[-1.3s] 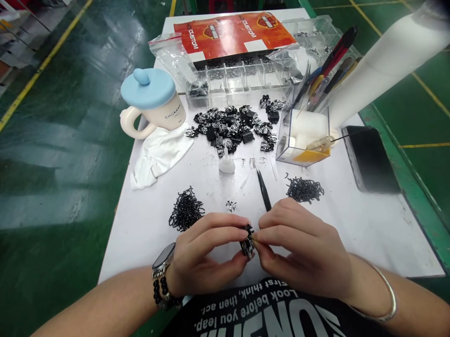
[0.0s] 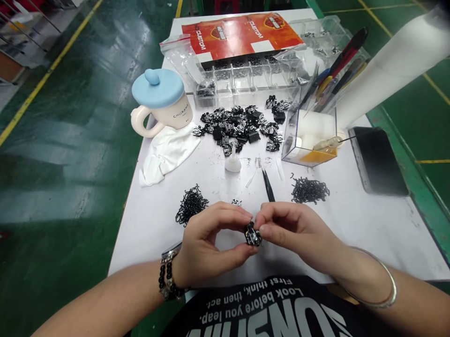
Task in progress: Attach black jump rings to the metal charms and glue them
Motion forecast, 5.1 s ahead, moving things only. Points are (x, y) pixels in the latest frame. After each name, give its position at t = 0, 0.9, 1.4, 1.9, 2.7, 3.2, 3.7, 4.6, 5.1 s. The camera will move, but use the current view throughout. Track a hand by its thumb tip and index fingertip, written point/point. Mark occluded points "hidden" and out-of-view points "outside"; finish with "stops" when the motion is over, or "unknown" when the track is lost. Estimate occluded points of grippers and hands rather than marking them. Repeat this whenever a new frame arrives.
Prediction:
right hand: (258, 234)/(258, 234) (253, 235)/(255, 234) (255, 236)/(254, 232) (255, 241)/(255, 233) (268, 236)/(264, 239) (267, 235)/(265, 239) (268, 237)/(269, 242) (263, 238)/(265, 244) (260, 241)/(263, 245)

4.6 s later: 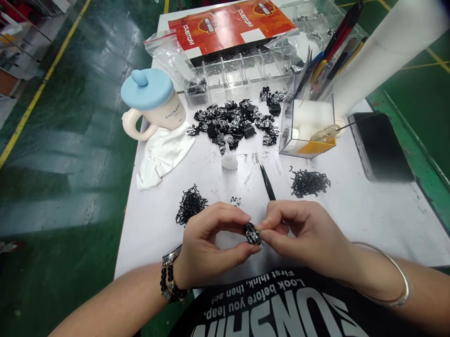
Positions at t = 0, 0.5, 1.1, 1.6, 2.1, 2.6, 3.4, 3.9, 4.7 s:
black and silver metal charm: (252, 234) (251, 234) (250, 235) (245, 215) (244, 208) (241, 212) (242, 220) (247, 221) (246, 224)
left hand: (253, 250)/(250, 223) (254, 251)/(248, 223) (254, 254)/(251, 226) (247, 226)/(248, 203) (242, 221)/(244, 205) (240, 224)/(243, 210) (234, 227)/(248, 220) (233, 231)/(245, 221) (234, 231)/(244, 225)
right hand: (262, 235)/(265, 241) (259, 238)/(262, 242) (265, 239)/(263, 242) (263, 234)/(252, 226) (260, 228)/(247, 219) (264, 234)/(242, 222) (268, 214)/(255, 199) (259, 225)/(244, 216) (261, 228)/(240, 222)

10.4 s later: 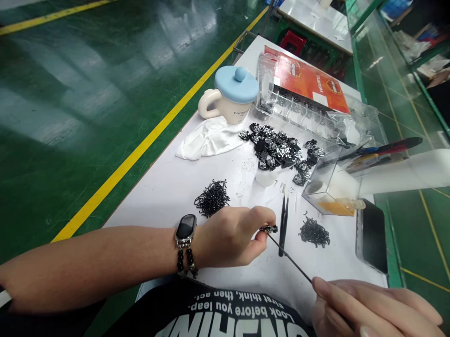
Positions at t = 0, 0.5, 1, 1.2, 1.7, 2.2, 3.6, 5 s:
black and silver metal charm: (269, 228) (268, 228) (269, 225) (272, 228) (283, 248) (287, 249) (294, 263) (287, 255)
thin metal glue applicator: hidden hidden (410, 215) (373, 206) stops
left hand: (259, 229)/(274, 223) (260, 230)/(274, 225) (262, 230)/(269, 221) (264, 234)/(266, 221) (278, 253)/(263, 216) (283, 253)/(271, 225) (299, 284)/(299, 246) (289, 262)/(302, 251)

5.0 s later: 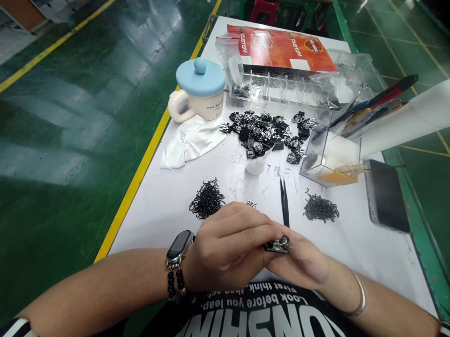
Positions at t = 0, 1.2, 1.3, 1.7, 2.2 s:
black and silver metal charm: (278, 244) (276, 241) (276, 240) (273, 230) (270, 227)
left hand: (280, 252)/(289, 239) (282, 250)/(284, 238) (278, 244)/(283, 236) (279, 239)/(277, 228) (277, 234)/(274, 224)
right hand: (284, 240)/(253, 229) (281, 240)/(255, 230) (280, 239)/(255, 230) (276, 227)/(256, 231) (276, 224)/(257, 226)

